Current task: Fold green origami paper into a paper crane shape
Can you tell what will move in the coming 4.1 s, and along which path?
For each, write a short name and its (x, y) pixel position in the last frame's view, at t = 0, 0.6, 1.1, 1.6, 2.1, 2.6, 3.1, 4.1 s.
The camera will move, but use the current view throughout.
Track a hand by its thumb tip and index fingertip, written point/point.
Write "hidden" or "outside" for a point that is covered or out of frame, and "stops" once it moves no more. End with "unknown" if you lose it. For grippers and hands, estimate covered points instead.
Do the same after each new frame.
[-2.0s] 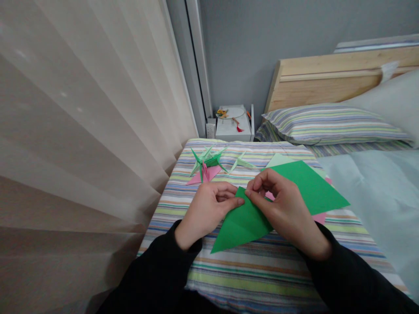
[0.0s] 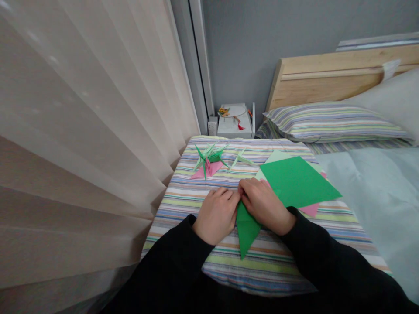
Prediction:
creased green origami paper: (248, 225) (247, 223) (248, 219) (248, 219) (248, 219) (248, 219) (253, 210) (253, 215)
left hand: (238, 206)/(239, 205) (238, 210)/(242, 202) (238, 217)/(239, 202) (241, 223)/(241, 203) (239, 224)/(241, 202) (241, 231)/(241, 202) (243, 237)/(242, 203) (247, 240)/(242, 202)
right hand: (245, 193)/(241, 196) (247, 218)/(241, 200) (247, 216)/(241, 199) (247, 220)/(240, 200) (243, 231)/(240, 202) (236, 249)/(239, 209) (238, 281)/(234, 225) (261, 228)/(271, 198)

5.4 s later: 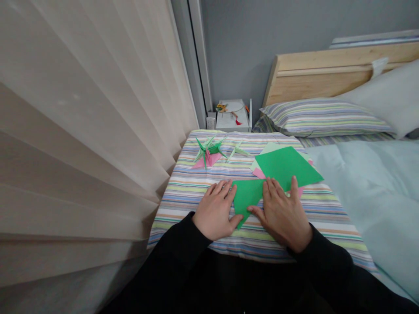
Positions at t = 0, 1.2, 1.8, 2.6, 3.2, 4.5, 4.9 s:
creased green origami paper: (247, 196) (245, 192) (245, 196) (245, 197) (243, 204) (244, 206) (246, 203)
left hand: (242, 216)/(238, 187) (234, 182)/(229, 166) (236, 185)/(233, 175) (236, 185)/(237, 180) (242, 191)/(241, 179) (244, 194)/(244, 182) (244, 192)/(240, 178)
right hand: (247, 204)/(264, 182) (252, 196)/(261, 193) (251, 194)/(256, 205) (249, 195)/(258, 210) (246, 199)/(252, 211) (248, 199)/(260, 215) (252, 193)/(261, 205)

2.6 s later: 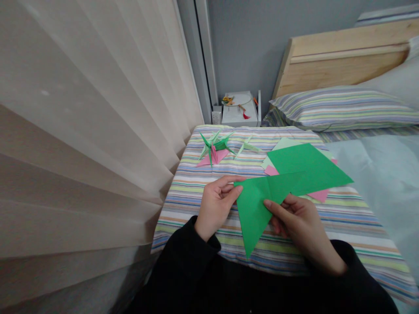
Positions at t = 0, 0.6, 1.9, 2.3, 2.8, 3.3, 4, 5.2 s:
creased green origami paper: (258, 202) (255, 210) (256, 212) (258, 209) (256, 203) (261, 204) (246, 175) (267, 152)
left hand: (247, 188)/(247, 181) (254, 195)/(252, 180) (257, 199)/(256, 184) (256, 197)/(250, 179) (249, 190)/(245, 191) (244, 191)/(239, 197) (253, 205)/(253, 186) (249, 150)/(247, 159)
right hand: (262, 200)/(273, 217) (259, 205)/(266, 218) (262, 205)/(275, 223) (266, 198)/(276, 211) (276, 191)/(281, 215) (294, 184)/(292, 198) (255, 193)/(266, 162) (273, 154)/(268, 156)

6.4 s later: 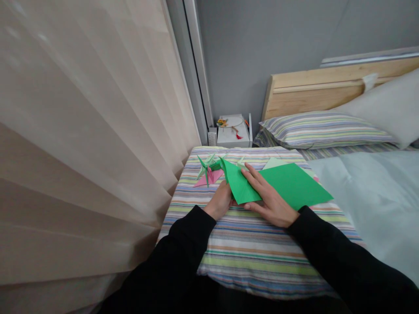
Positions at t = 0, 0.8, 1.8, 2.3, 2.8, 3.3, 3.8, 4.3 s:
creased green origami paper: (240, 183) (247, 182) (243, 205) (243, 204) (243, 203) (244, 204) (247, 207) (248, 210)
left hand: (241, 176)/(249, 177) (243, 178)/(238, 180) (248, 186)/(247, 194) (247, 187)/(253, 185) (246, 181)/(240, 196) (252, 187)/(250, 194) (251, 189)/(251, 194) (250, 188)/(249, 191)
right hand: (243, 207)/(242, 170) (247, 186)/(251, 192) (247, 192)/(255, 192) (248, 187)/(256, 190) (250, 186)/(258, 193) (249, 187)/(256, 194) (250, 186)/(252, 188) (250, 187)/(251, 190)

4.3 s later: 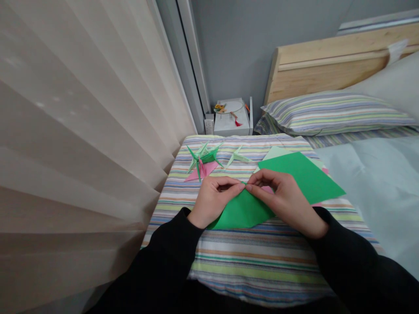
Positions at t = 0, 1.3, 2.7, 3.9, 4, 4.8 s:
creased green origami paper: (243, 212) (244, 216) (248, 225) (253, 171) (252, 172) (249, 179)
left hand: (247, 186)/(246, 188) (249, 189)/(245, 191) (250, 197)/(248, 195) (231, 176)/(228, 166) stops
right hand: (246, 185)/(247, 189) (246, 189)/(247, 197) (248, 197)/(248, 204) (247, 175)/(259, 163) (249, 174)/(260, 163) (251, 178)/(253, 167)

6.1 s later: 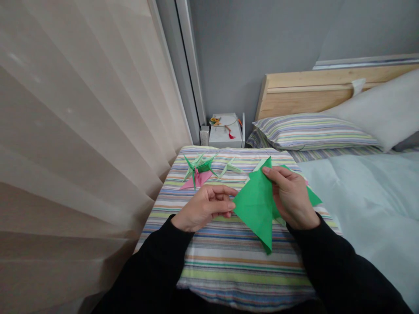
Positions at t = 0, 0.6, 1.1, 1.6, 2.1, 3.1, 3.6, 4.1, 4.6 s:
creased green origami paper: (258, 204) (247, 250) (241, 249) (242, 252) (242, 248) (250, 244) (243, 234) (240, 222) (240, 217)
left hand: (236, 208)/(238, 198) (240, 198)/(234, 195) (239, 196)/(234, 199) (228, 184)/(224, 191) (239, 196)/(232, 199) (236, 192)/(231, 197) (233, 188)/(230, 190) (231, 187)/(227, 187) (233, 191)/(229, 189)
right hand: (262, 168)/(266, 175) (227, 206)/(236, 208) (225, 208)/(236, 209) (222, 211)/(235, 212) (225, 207)/(236, 209) (229, 197)/(231, 203) (226, 200)/(235, 204) (229, 197)/(240, 207) (230, 195)/(238, 203)

